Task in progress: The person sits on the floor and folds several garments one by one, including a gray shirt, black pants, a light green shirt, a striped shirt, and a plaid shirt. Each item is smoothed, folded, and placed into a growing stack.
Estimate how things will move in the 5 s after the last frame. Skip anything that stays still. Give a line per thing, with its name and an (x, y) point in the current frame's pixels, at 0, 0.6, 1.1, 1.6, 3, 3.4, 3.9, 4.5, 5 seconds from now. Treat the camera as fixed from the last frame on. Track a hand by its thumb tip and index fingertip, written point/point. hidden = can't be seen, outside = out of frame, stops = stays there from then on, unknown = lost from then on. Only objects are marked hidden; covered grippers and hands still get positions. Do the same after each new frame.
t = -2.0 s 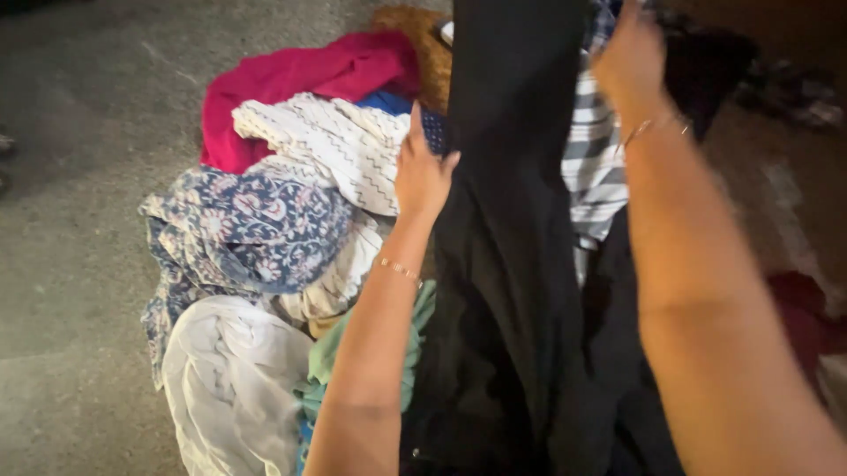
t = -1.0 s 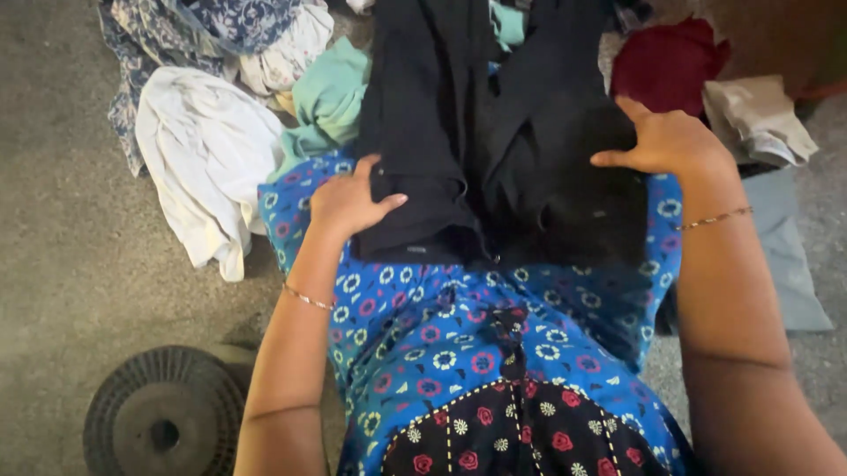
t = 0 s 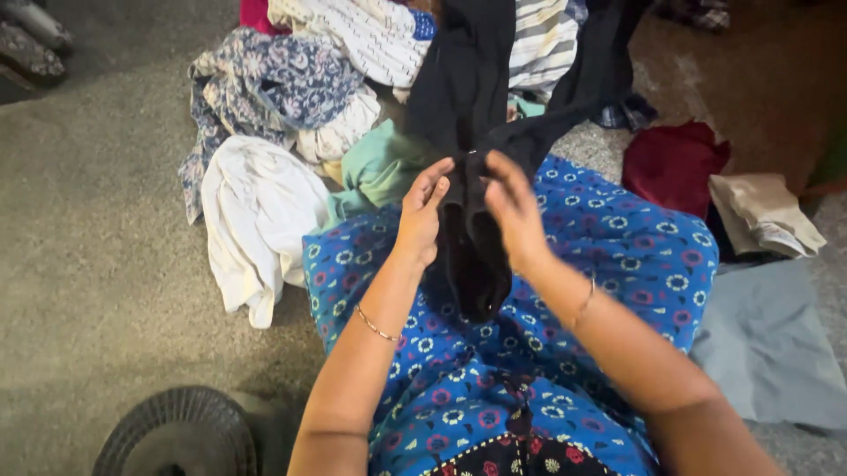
black pants: (476, 145) (462, 154) (471, 155) (420, 162) (446, 120) (431, 107) (416, 101) (459, 141) (455, 130)
left hand: (452, 182)/(456, 168) (414, 213)/(410, 176) (393, 219)/(396, 203) (360, 266)/(349, 245) (424, 113)/(401, 81) (411, 109)/(386, 105) (320, 135)/(284, 137) (426, 194)/(424, 172) (395, 164)/(400, 152)
right hand: (489, 186)/(492, 156) (495, 170)/(486, 144) (573, 114)/(557, 92) (379, 117)/(368, 93) (388, 283)/(373, 276) (392, 267)/(372, 260) (629, 25)/(609, 27) (641, 130)/(656, 121) (557, 160)/(549, 129)

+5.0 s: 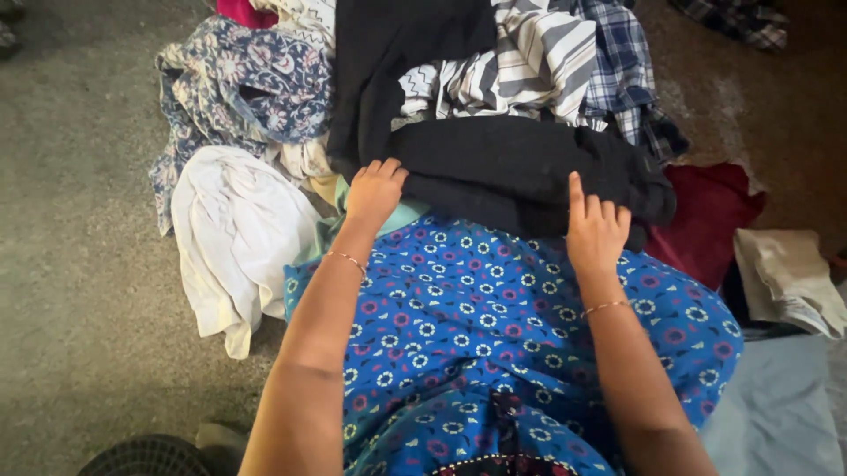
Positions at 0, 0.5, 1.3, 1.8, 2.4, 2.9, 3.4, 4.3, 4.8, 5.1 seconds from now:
black pants: (470, 159) (485, 163) (477, 86) (502, 169) (426, 170) (401, 177) (363, 154) (397, 184) (397, 180) (393, 175)
left hand: (400, 187)/(406, 174) (407, 186)/(417, 177) (312, 154)/(306, 148) (359, 144)/(324, 141) (257, 171)/(244, 163) (156, 166)/(145, 174) (118, 106)/(105, 129) (155, 200)/(144, 182) (142, 162)/(165, 178) (154, 205)/(131, 210)
right hand: (580, 205)/(576, 172) (593, 185)/(594, 170) (681, 117)/(674, 86) (644, 200)/(646, 172) (436, 146)/(435, 119) (281, 102)/(294, 92) (354, 32)/(356, 1) (254, 232)/(227, 201) (313, 197)/(290, 181) (306, 221)/(283, 199)

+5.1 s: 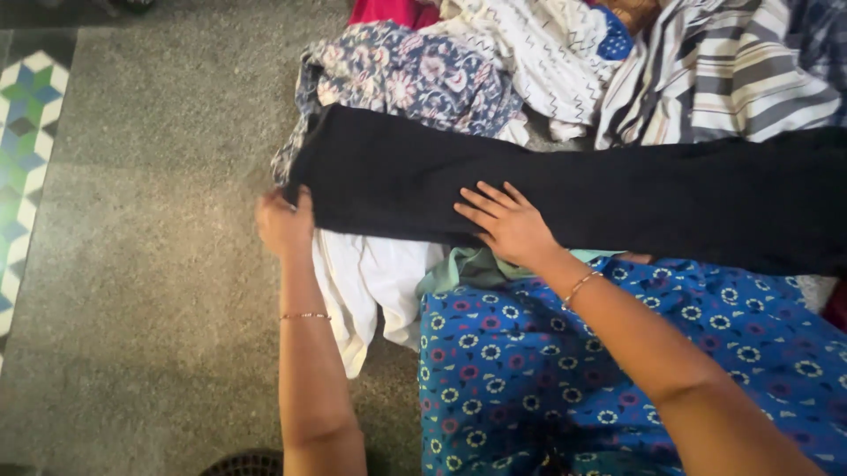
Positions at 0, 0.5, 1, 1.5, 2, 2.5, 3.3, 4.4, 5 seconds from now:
black pants: (596, 201) (610, 208) (594, 206) (580, 209) (599, 207) (642, 193) (634, 212) (641, 226) (610, 213)
left hand: (307, 187)/(282, 187) (339, 124)/(337, 122) (305, 108)/(304, 110) (334, 114)/(324, 125) (291, 97)/(280, 106) (403, 86)/(366, 58) (699, 229)/(721, 182) (770, 148)/(713, 148) (745, 90)/(695, 119)
right hand: (481, 237)/(462, 208) (530, 182)/(525, 164) (528, 184)/(524, 163) (583, 153)/(589, 149) (697, 158)/(709, 156) (788, 174)/(820, 144) (809, 160)/(804, 147) outside outside

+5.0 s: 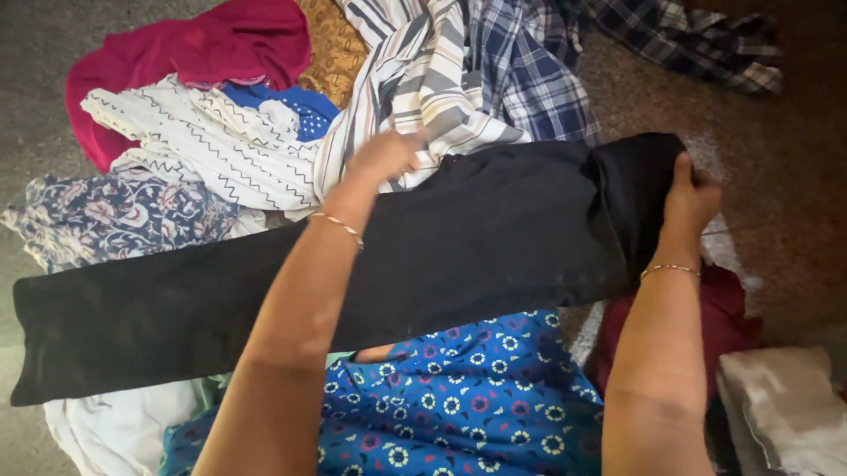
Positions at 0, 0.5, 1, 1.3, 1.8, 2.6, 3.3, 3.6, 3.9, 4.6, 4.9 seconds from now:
black pants: (397, 264) (411, 250) (392, 241) (397, 234) (278, 330) (252, 297) (183, 322) (197, 322) (155, 337) (126, 346) (300, 316)
navy plaid shirt: (536, 77) (536, 77) (536, 77) (536, 77) (536, 77) (435, 122) (421, 154) stops
left hand: (421, 135)/(409, 167) (456, 123)/(438, 108) (482, 280)/(476, 230) (482, 304)/(479, 260) (172, 358)/(193, 280) (172, 339)/(157, 339) (78, 419)/(52, 444) (78, 425)/(62, 439) (112, 418)/(88, 405) (39, 439)/(8, 432) (104, 367)/(56, 323)
right hand: (678, 154)/(684, 167) (650, 164)/(678, 179) (642, 209)/(673, 211) (676, 156)/(713, 161) (180, 198)/(171, 177) (427, 181)/(436, 155) (319, 303)/(326, 254) (345, 264)/(344, 249) (332, 318)/(328, 292) (351, 257)/(342, 239) (513, 142)/(534, 135)

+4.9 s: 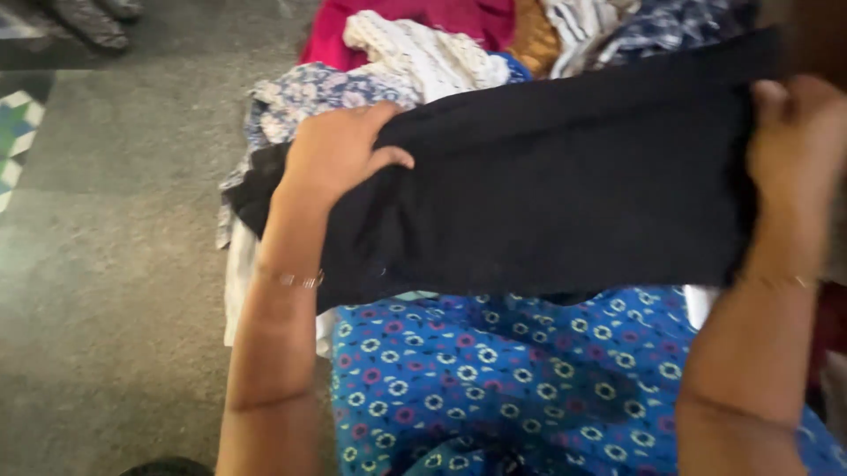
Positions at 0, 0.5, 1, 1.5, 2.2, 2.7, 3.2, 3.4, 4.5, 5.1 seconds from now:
black pants: (529, 192) (490, 205) (497, 208) (462, 221) (434, 218) (433, 221) (469, 168) (601, 196) outside outside
left hand: (407, 160)/(388, 115) (494, 239)/(490, 187) (520, 253)/(519, 176) (460, 186)/(443, 156) (363, 188)/(351, 190) (371, 194)/(363, 204) (464, 197)/(432, 175) (609, 274)/(598, 272) (687, 346)/(704, 314) (664, 333)/(669, 305)
right hand: (759, 113)/(774, 116) (638, 226)/(638, 227) (627, 231)/(656, 206) (499, 219)/(484, 174) (358, 248)/(357, 209) (368, 257)/(358, 227) (469, 219)/(496, 191) (623, 257)/(607, 254) outside outside

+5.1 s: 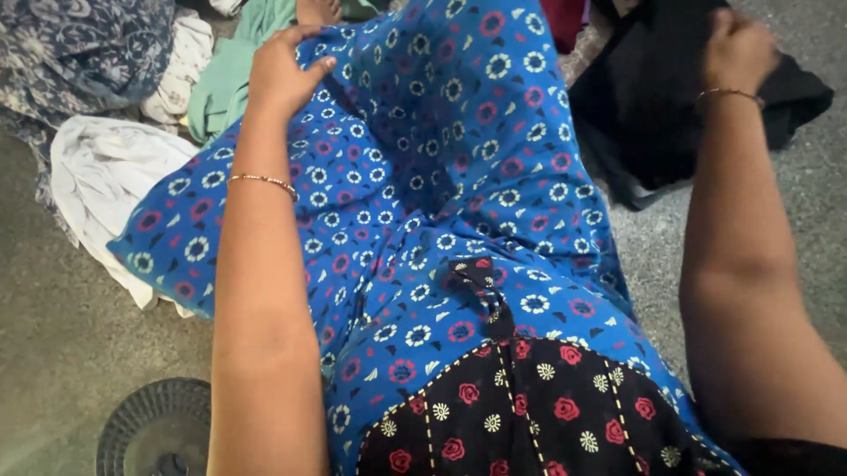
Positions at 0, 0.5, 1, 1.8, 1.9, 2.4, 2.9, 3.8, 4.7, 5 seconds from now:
black pants: (688, 99) (691, 79) (661, 134) stops
light green zip shirt: (232, 73) (232, 73) (232, 73) (205, 85) (208, 89) outside (228, 88) (229, 58) (245, 71) (232, 78)
left hand: (333, 67)/(318, 34) (315, 89)/(297, 61) (322, 113)/(309, 86) (207, 119)/(189, 103) (217, 122)/(203, 104) (236, 47)/(224, 30) (224, 127)/(202, 115) (229, 130)/(215, 112) (189, 105)/(204, 124) (184, 97)/(178, 102)
right hand: (695, 17)/(704, 32) (613, 44)/(670, 18) unknown

